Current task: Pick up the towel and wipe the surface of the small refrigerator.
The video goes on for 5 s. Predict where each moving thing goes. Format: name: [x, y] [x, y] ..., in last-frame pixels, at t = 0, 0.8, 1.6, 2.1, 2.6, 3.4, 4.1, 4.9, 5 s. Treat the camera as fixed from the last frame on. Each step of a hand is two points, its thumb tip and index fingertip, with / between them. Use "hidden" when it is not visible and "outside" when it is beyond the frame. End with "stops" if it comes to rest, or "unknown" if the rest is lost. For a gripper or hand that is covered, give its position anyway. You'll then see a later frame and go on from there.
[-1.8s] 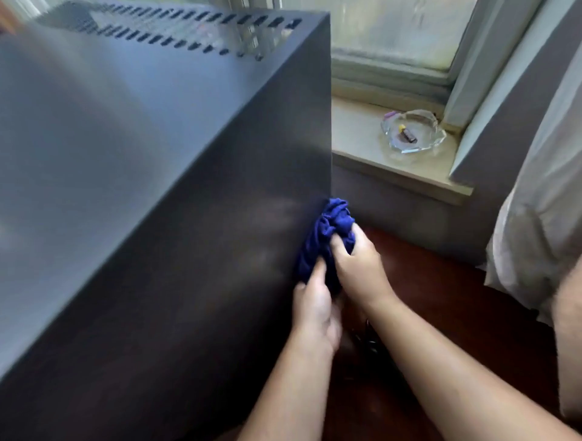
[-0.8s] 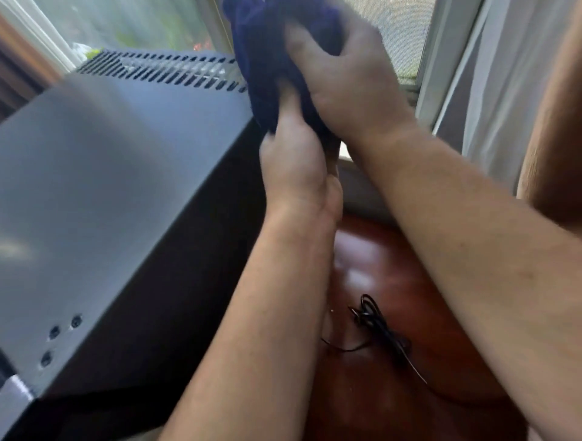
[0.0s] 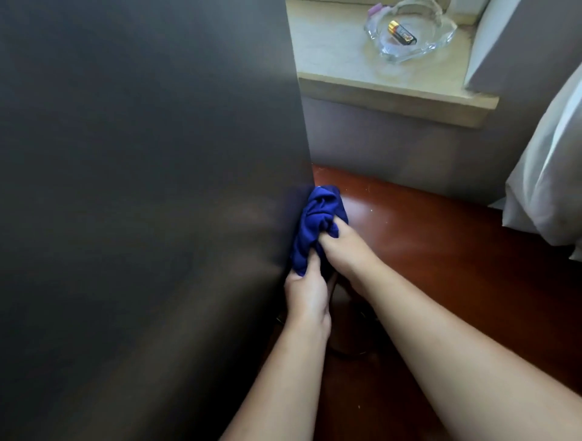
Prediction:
blue towel: [317, 221] outside outside [231, 439] outside outside outside outside outside
left hand: [316, 251]/[315, 246] outside outside outside outside outside outside outside outside
right hand: [315, 232]/[305, 228] outside outside [239, 433]/[234, 417] outside outside outside outside outside

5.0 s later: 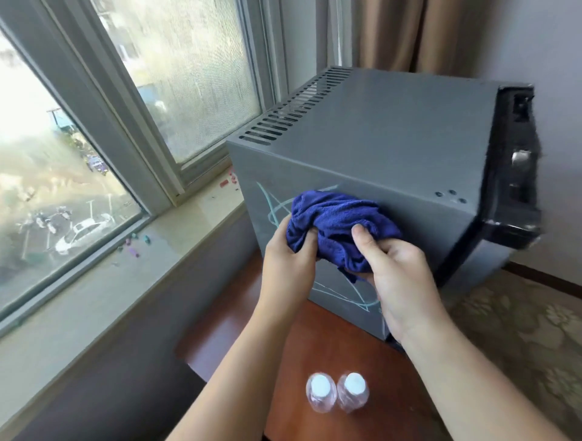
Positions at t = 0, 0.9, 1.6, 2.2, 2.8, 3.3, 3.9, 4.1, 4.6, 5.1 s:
blue towel: [340, 227] [296, 183] [357, 254] [239, 208] [396, 292] [345, 282] [261, 245] [307, 274] [390, 319] [284, 271]
left hand: [313, 228]/[319, 214] [282, 189]/[289, 177] [334, 254]/[342, 238] [229, 211]/[232, 203] [375, 292]/[381, 284] [322, 279]/[329, 268] [253, 252]/[260, 247] [297, 279]/[305, 279] [371, 313]/[372, 322] [266, 267]/[274, 267]
right hand: [352, 226]/[339, 242] [323, 188]/[325, 217] [372, 251]/[363, 278] [246, 206]/[257, 234] [417, 292]/[409, 314] [348, 273]/[345, 302] [271, 246]/[266, 251] [321, 277]/[314, 278] [402, 324]/[396, 319] [287, 273]/[280, 276]

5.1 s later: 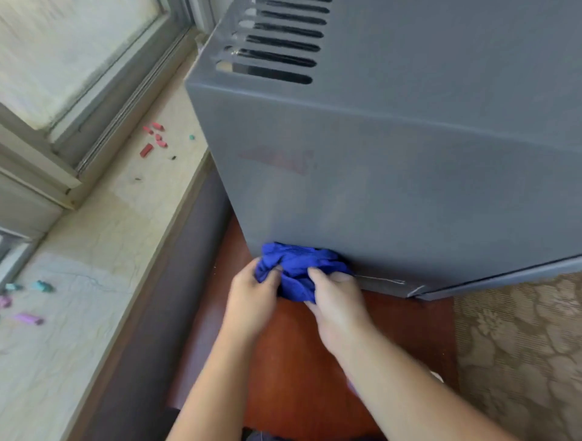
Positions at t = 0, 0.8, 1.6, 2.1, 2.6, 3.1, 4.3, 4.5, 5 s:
blue towel: [296, 267] [369, 288] [373, 302] [252, 270] [342, 279] outside [407, 307] [428, 299] outside
left hand: [271, 270]/[279, 265] [352, 293]/[360, 298] [350, 297]/[355, 291] [238, 273]/[244, 262] [332, 283]/[341, 282] [564, 275]/outside [401, 302]/[396, 297] [418, 290]/[422, 291] outside/[563, 174]
right hand: [302, 269]/[294, 276] [389, 294]/[386, 286] [379, 300]/[376, 297] [261, 270]/[266, 267] [367, 282]/[355, 278] outside [423, 307]/[419, 303] [448, 296]/[441, 298] outside

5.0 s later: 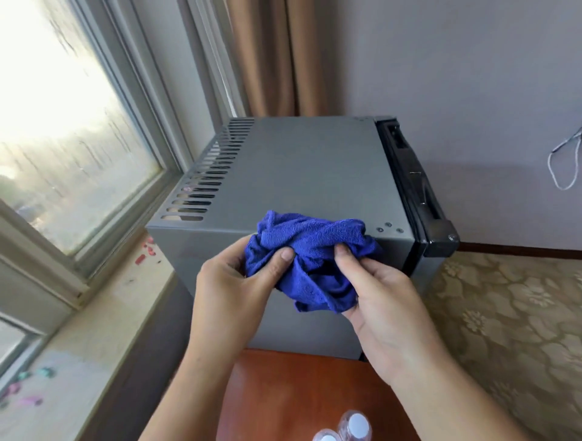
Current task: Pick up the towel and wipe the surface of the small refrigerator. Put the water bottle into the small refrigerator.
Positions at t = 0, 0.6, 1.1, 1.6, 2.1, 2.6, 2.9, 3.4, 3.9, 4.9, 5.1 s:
blue towel: [311, 256] [211, 324] [247, 366] [256, 373] stops
clear water bottle with white cap: [326, 436] [326, 436] [326, 436] [326, 436] outside [379, 405] [434, 373] [471, 376] [557, 352] [412, 244] [425, 236]
clear water bottle with white cap: [355, 426] [355, 426] [355, 426] [355, 426] [355, 434] [399, 356] [461, 309] [530, 324] outside [484, 257] [498, 252]
black mini fridge door: [426, 218] [426, 218] [426, 218] [426, 218] [426, 218] [426, 218] [426, 218] [471, 215] [485, 221] [431, 223] [430, 221]
left hand: [284, 256]/[284, 248] [194, 324]/[197, 316] [235, 370]/[233, 364] outside/[265, 423] outside/[326, 415] [390, 363]/[373, 336] [429, 302]/[433, 265] [473, 300]/[464, 262] [561, 278]/[568, 252] [434, 232]/[424, 222] [445, 227]/[437, 213]
right hand: [333, 249]/[313, 252] [218, 326]/[211, 327] [246, 371]/[254, 370] [346, 416]/[334, 386] outside/[352, 406] [399, 351]/[403, 332] [458, 297]/[448, 278] [531, 295]/[509, 278] outside [449, 218]/[443, 214] [465, 208]/[456, 205]

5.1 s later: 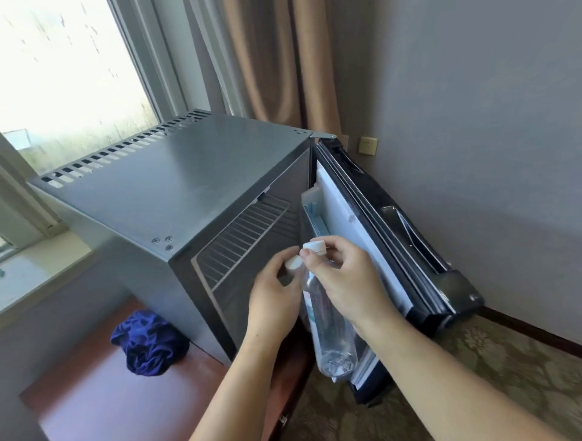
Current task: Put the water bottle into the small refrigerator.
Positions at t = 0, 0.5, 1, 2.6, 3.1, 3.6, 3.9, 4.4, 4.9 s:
clear water bottle with white cap: [295, 271] [339, 305] [333, 314] hidden hidden [224, 272] [224, 281] stops
clear water bottle with white cap: [327, 316] [384, 303] [367, 274] hidden hidden [233, 259] [236, 264] stops
black mini fridge door: [377, 264] [387, 272] [370, 225] stops
left hand: [304, 267]/[303, 249] [342, 273]/[346, 251] [328, 290]/[319, 275] unknown
right hand: [304, 251]/[309, 246] [347, 260]/[346, 247] [353, 271]/[345, 252] unknown

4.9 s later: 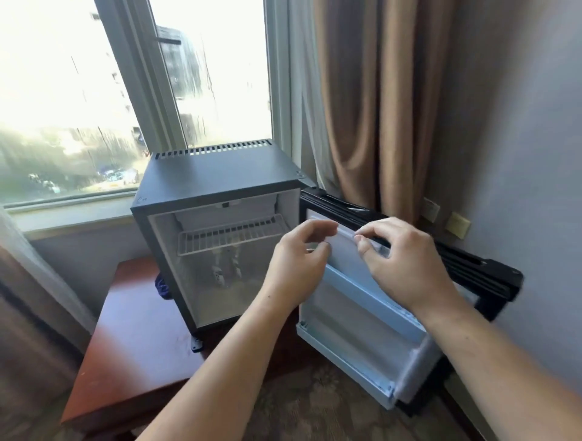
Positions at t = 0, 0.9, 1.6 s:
black mini fridge door: [387, 305] [268, 316] [272, 264]
left hand: [325, 247]/[343, 229] [217, 243]/[226, 225] [118, 245]/[118, 221]
right hand: [364, 239]/[361, 240] [215, 277]/[234, 264] [165, 229]/[190, 203]

